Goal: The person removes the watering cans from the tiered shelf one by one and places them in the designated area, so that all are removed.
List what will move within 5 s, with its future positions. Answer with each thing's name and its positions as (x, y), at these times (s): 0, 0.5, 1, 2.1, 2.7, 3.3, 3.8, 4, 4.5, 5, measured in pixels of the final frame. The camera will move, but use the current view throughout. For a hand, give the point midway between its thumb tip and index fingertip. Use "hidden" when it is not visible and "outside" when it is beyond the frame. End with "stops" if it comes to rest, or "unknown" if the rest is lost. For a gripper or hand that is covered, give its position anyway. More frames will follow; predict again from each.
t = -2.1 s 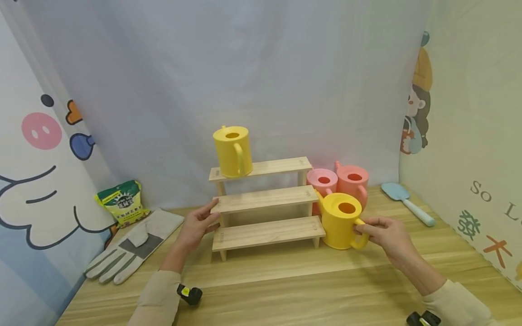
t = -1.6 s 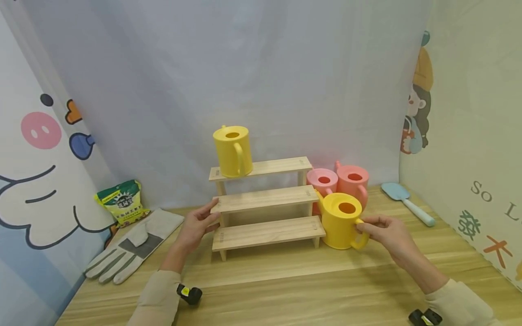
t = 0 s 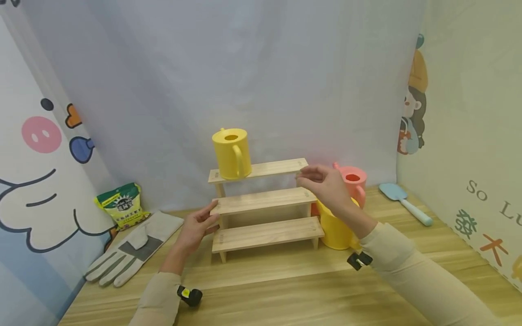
right hand: (292, 176) (267, 164) (246, 158) (231, 152) (239, 151) stops

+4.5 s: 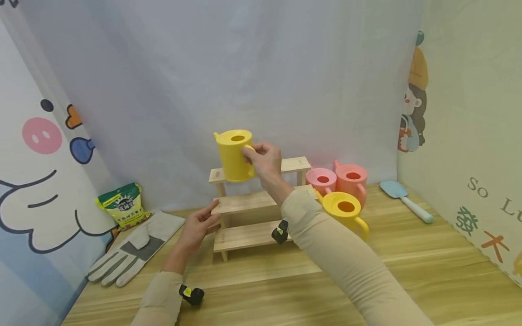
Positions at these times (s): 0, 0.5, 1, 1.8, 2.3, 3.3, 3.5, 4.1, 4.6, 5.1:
yellow watering can: (236, 155) (236, 155) (244, 149) (287, 139) (321, 140) (373, 171) (375, 172) (377, 182) (380, 197) (377, 208)
right hand: (243, 151) (243, 150) (251, 144) (292, 136) (329, 139) (382, 169) (385, 174) (388, 183) (393, 192) (388, 204)

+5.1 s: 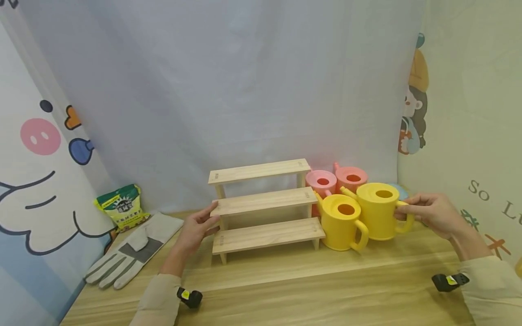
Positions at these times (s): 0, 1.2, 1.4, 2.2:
right hand: (388, 207) (388, 216) stops

